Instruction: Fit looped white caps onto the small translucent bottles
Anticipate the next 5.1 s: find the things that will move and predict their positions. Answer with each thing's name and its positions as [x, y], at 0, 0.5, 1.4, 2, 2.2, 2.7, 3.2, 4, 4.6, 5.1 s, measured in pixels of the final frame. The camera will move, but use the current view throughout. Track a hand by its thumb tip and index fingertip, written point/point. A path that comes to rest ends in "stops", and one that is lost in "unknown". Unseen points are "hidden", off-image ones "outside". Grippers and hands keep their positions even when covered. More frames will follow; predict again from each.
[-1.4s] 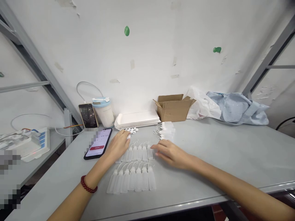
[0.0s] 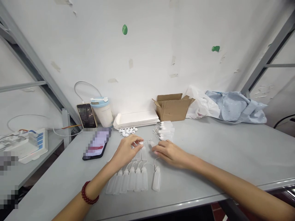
small translucent bottle: [154, 149] [156, 142] [154, 148] [156, 150] stops
small white cap: [142, 143] [146, 147] [147, 144] [149, 147] [149, 146] [150, 148] stops
left hand: [143, 144]/[144, 142] [149, 147]/[147, 145] [149, 145]/[147, 144] [150, 149]/[149, 145] [151, 149]/[150, 146] [151, 146]/[150, 154] [151, 151]/[153, 149] [153, 149]/[153, 153] stops
right hand: [156, 152]/[153, 153] [157, 151]/[155, 148] [158, 154]/[155, 155] [156, 153]/[155, 147] [157, 152]/[155, 147] [157, 152]/[157, 148] [158, 147]/[158, 146] [158, 146]/[158, 147] [158, 146]/[157, 146] [157, 150]/[154, 150]

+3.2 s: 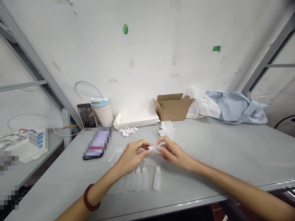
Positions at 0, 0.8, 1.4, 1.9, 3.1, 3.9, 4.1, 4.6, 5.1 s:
left hand: [151, 151]/[153, 149] [153, 149]/[153, 153] [154, 150]/[155, 153] [153, 149]/[153, 152] [152, 151]/[153, 154] [154, 149]/[153, 160] [154, 152]/[152, 161] [154, 152]/[155, 155] [155, 152]/[152, 164]
right hand: [159, 147]/[158, 146] [159, 147]/[158, 147] [159, 146]/[158, 146] [157, 150]/[154, 150] [159, 148]/[156, 151] [159, 150]/[155, 149] [159, 148]/[157, 153] [159, 146]/[159, 154] [159, 149]/[156, 152]

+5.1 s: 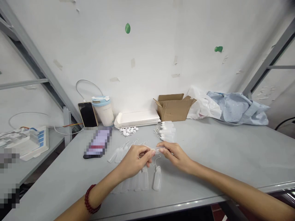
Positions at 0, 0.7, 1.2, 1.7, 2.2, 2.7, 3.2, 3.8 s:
small translucent bottle: [158, 151] [158, 152] [158, 151] [158, 152] [157, 148] [164, 141] [165, 142] [165, 143]
small white cap: [153, 150] [154, 152] [153, 150] [154, 152] [154, 148] [159, 140] [160, 141] [160, 143]
left hand: [156, 152]/[153, 163] [154, 156]/[154, 160] [155, 151]/[151, 161] [154, 155]/[151, 162] [151, 150]/[152, 149] [125, 134]/[130, 134] [127, 136]/[131, 136] [130, 135]/[131, 133]
right hand: [160, 148]/[156, 152] [160, 145]/[166, 155] [158, 150]/[155, 151] [159, 148]/[157, 156] [158, 145]/[162, 155] [165, 142]/[162, 139] [168, 144]/[166, 143] [167, 147]/[164, 147]

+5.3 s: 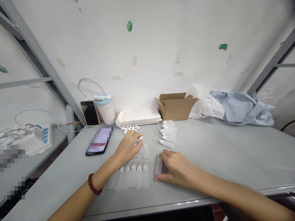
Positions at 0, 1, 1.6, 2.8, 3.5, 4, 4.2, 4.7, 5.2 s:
small translucent bottle: [159, 165] [157, 155] [156, 155] [157, 152] [157, 154] [158, 153] [159, 152] stops
small white cap: [140, 139] [149, 141] [151, 141] [152, 142] [152, 146] [151, 144] [152, 146] stops
left hand: [141, 140]/[143, 139] [150, 141]/[151, 141] [150, 142]/[150, 139] [152, 143]/[153, 141] [152, 143]/[153, 144] [152, 147]/[151, 139] [153, 144]/[155, 145] [153, 147]/[156, 145] [154, 150]/[156, 147]
right hand: [157, 180]/[163, 164] [159, 164]/[152, 144] [158, 165]/[150, 143] [158, 154]/[152, 149] [160, 155]/[153, 146] [161, 153]/[152, 143] [161, 150]/[153, 142] [161, 149]/[156, 142] [162, 148]/[158, 143]

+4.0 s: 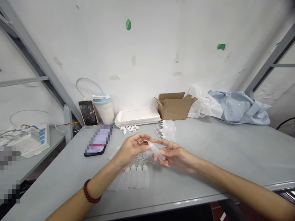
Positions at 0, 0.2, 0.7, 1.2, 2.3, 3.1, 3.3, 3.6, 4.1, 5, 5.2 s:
small translucent bottle: [157, 152] [158, 152] [159, 152] [160, 152] [158, 147] [158, 147] [158, 148] [158, 147] [159, 149] [158, 149] [159, 145]
small white cap: [151, 144] [152, 145] [151, 145] [152, 147] [151, 145] [152, 147] [153, 149] [153, 147] [154, 149] [154, 149] [155, 146]
left hand: [152, 146]/[151, 139] [153, 144]/[155, 145] [152, 147]/[156, 144] [154, 150]/[155, 147] [156, 148]/[156, 148] [155, 149]/[156, 155] [154, 151]/[158, 152] [155, 151]/[158, 147] [155, 147]/[155, 159] [154, 152]/[155, 154] [151, 146]/[152, 153]
right hand: [161, 153]/[152, 143] [161, 150]/[153, 142] [161, 149]/[155, 142] [162, 148]/[157, 142] [160, 143]/[160, 154] [161, 146]/[159, 151] [161, 143]/[170, 154] [160, 143]/[165, 154] [162, 152]/[157, 146] [161, 146]/[161, 153] [162, 143]/[159, 148]

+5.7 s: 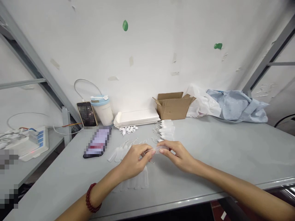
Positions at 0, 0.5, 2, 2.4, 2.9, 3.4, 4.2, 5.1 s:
small translucent bottle: [158, 149] [156, 147] [161, 155] [161, 155] [161, 155] [161, 155] hidden hidden
small translucent bottle: [145, 178] [145, 178] [145, 178] [147, 176] [154, 176] [154, 169] [157, 153] [158, 147]
small white cap: hidden hidden hidden hidden [132, 134] [132, 136] [142, 147] [151, 146]
left hand: [154, 150]/[153, 159] [152, 149]/[152, 151] [137, 134]/[140, 132] [135, 133]/[138, 134] [132, 136]/[134, 135] [132, 137]/[134, 136] [144, 152]/[144, 148] [153, 149]/[152, 145]
right hand: [160, 148]/[157, 149] [158, 145]/[157, 151] [152, 183]/[144, 175] [151, 180]/[147, 175] [153, 176]/[151, 175] [155, 175]/[149, 171] [158, 155]/[157, 157] [159, 148]/[155, 146]

